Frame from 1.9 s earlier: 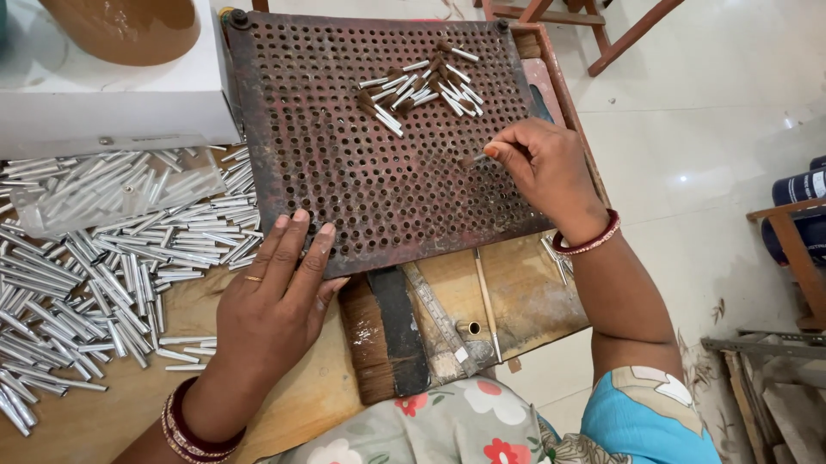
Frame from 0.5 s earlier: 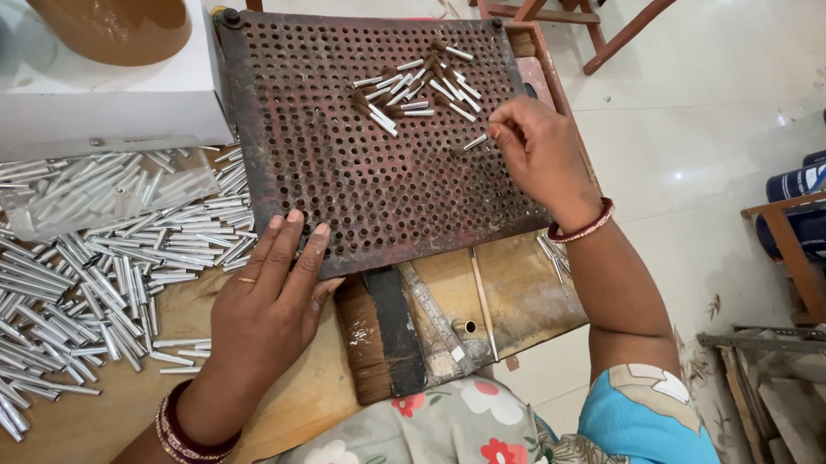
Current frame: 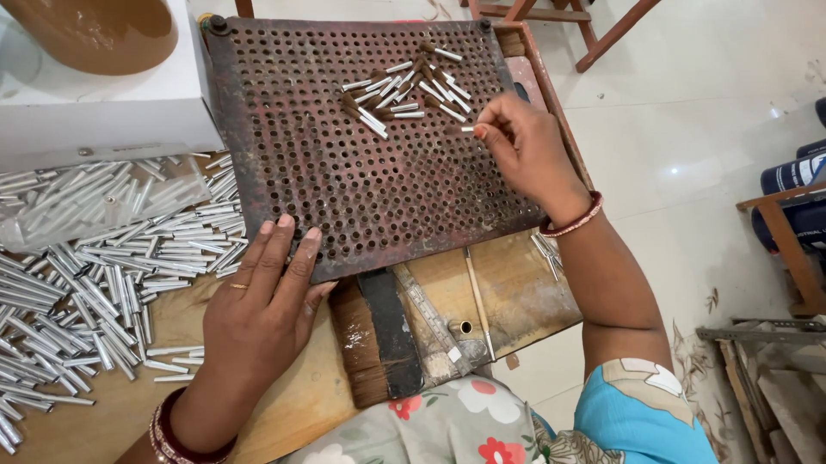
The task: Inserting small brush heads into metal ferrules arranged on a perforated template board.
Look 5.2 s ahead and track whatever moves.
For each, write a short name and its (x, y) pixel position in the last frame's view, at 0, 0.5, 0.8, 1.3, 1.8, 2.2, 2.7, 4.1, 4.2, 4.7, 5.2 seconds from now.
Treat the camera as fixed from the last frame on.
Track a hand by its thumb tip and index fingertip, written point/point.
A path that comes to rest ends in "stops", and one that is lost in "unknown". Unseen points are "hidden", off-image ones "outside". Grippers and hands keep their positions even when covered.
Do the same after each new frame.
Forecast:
brush head with silver ferrule: (462, 129) (453, 147) hidden hidden hidden hidden hidden hidden hidden hidden hidden
brush head with silver ferrule: (404, 115) (404, 115) (404, 115) (407, 121) (474, 141) hidden hidden hidden hidden hidden hidden
brush head with silver ferrule: (400, 108) (400, 108) (400, 108) (400, 108) (400, 108) (400, 108) (400, 108) (448, 104) (476, 125) (481, 145) (464, 146)
right hand: (477, 125)/(487, 123) (459, 133)/(474, 132) (416, 138)/(460, 139) (428, 128)/(438, 116) (488, 133)/(494, 130) (460, 134)/(484, 137) (461, 120)/(472, 117) (456, 113)/(466, 113) (489, 113)/(490, 121) (489, 132)/(500, 133) (446, 120)/(488, 133)

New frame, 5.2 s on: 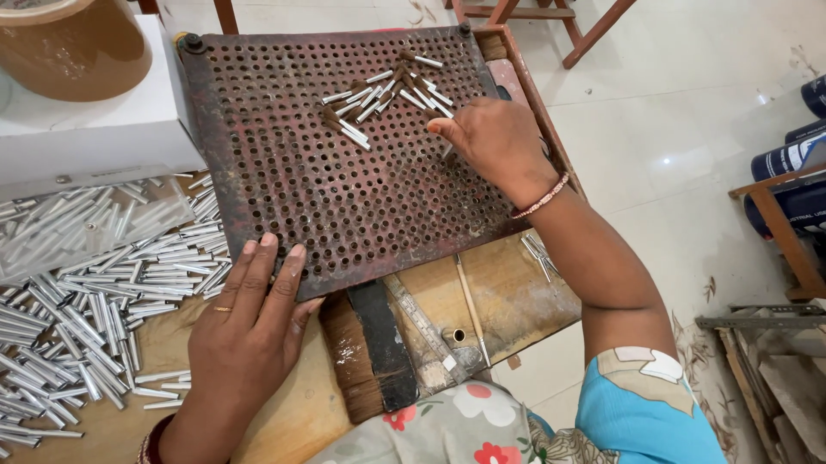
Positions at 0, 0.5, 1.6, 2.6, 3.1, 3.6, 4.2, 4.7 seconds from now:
brush head with silver ferrule: (448, 152) (445, 156) (472, 164) hidden hidden hidden hidden hidden
brush head with silver ferrule: (440, 107) (440, 107) (440, 107) (432, 108) (464, 127) (463, 150) hidden hidden
brush head with silver ferrule: (439, 95) (439, 95) (439, 95) (439, 95) (439, 95) (439, 95) (434, 102) (481, 159)
right hand: (429, 126)/(472, 138) (423, 127)/(464, 137) (485, 170)/(487, 161) (431, 111)/(452, 110) (479, 123)/(484, 125) (470, 142)/(485, 143) (448, 104)/(454, 98) (496, 142)/(496, 138)

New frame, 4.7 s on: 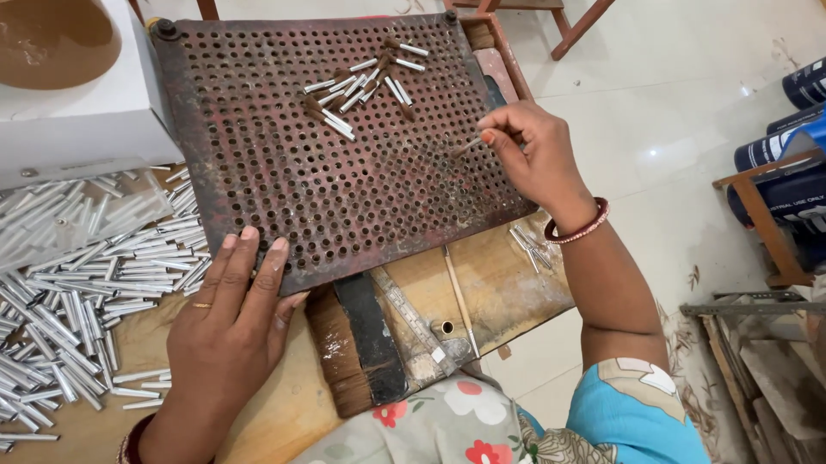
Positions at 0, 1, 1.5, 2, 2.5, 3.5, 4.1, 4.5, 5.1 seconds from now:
brush head with silver ferrule: (401, 89) (398, 91) (442, 84) (464, 152) hidden hidden hidden hidden hidden
brush head with silver ferrule: hidden hidden (377, 111) (377, 111) (377, 111) (467, 135) hidden hidden hidden
brush head with silver ferrule: (396, 94) (396, 94) (396, 94) (396, 94) (396, 94) (396, 94) (396, 94) (418, 117) (451, 151)
right hand: (483, 129)/(484, 124) (395, 95)/(415, 96) (444, 104)/(459, 100) (480, 144)/(485, 142) (413, 119)/(447, 121) (483, 127)/(483, 122) (427, 128)/(458, 128) (402, 91)/(385, 70) (465, 143)/(468, 137)

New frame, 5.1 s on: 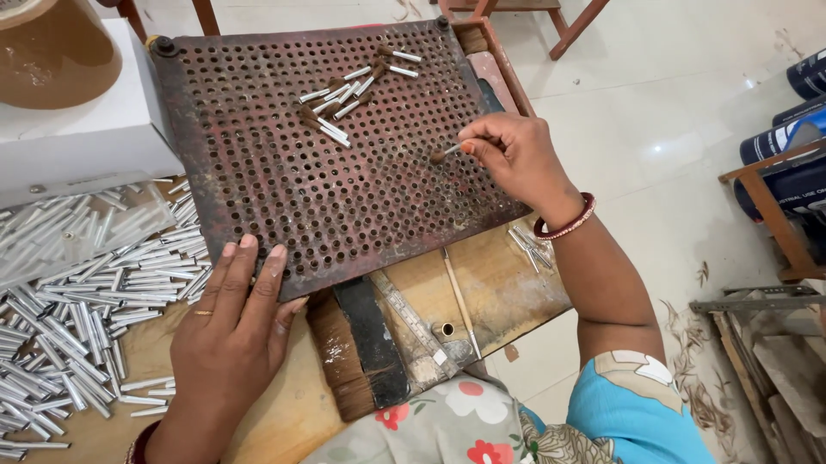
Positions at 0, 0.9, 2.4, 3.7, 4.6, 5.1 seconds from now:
brush head with silver ferrule: (403, 55) (410, 79) (427, 130) hidden hidden hidden
brush head with silver ferrule: hidden hidden hidden hidden (468, 110) (485, 162)
right hand: (463, 143)/(465, 137) (421, 86)/(427, 83) (442, 132)/(448, 130) (369, 124)/(363, 101) (479, 127)/(462, 100) (500, 159)/(503, 151)

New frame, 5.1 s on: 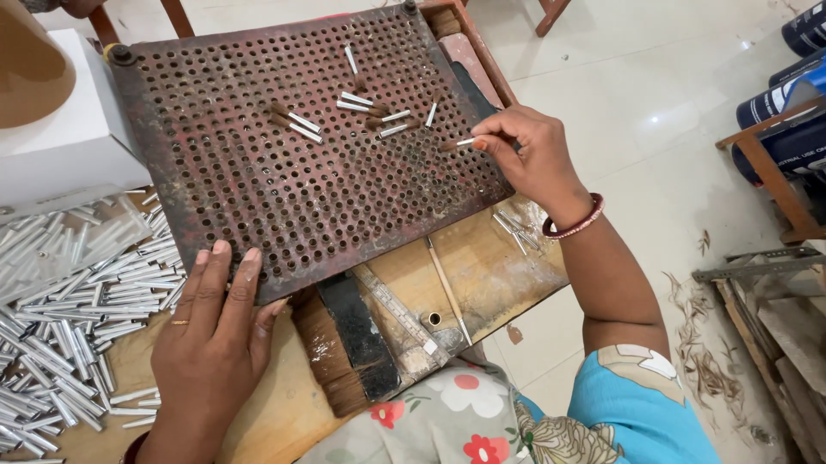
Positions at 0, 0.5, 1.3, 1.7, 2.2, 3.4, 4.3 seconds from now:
brush head with silver ferrule: (431, 113) (431, 113) (453, 137) (465, 149) (452, 158) hidden hidden
brush head with silver ferrule: (398, 129) (398, 129) (398, 129) (398, 129) (398, 129) (479, 156) hidden
right hand: (475, 138)/(478, 130) (451, 135)/(474, 132) (449, 130)/(426, 96) (479, 144)/(479, 135) (453, 147)/(469, 142) (496, 154)/(496, 142) (406, 120)/(406, 114)

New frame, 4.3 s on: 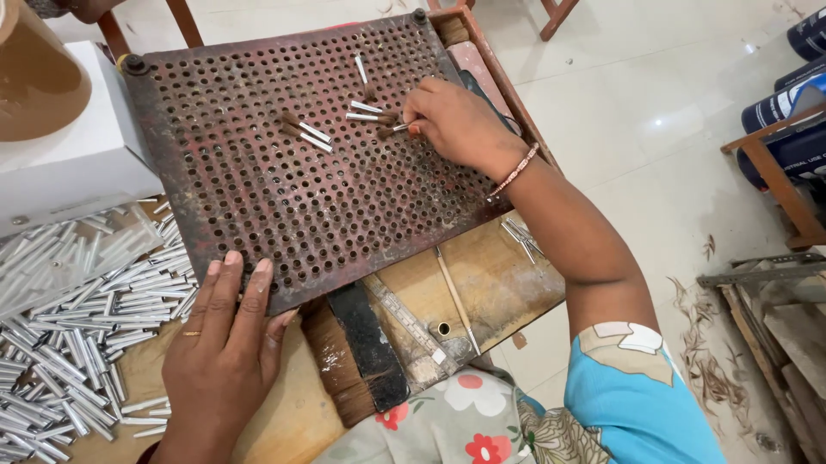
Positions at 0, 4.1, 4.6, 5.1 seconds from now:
left hand: (283, 312)/(264, 266) outside unknown
right hand: (417, 126)/(417, 120) (564, 188)/(570, 187) (531, 244)/(543, 228) (543, 264)/(559, 242)

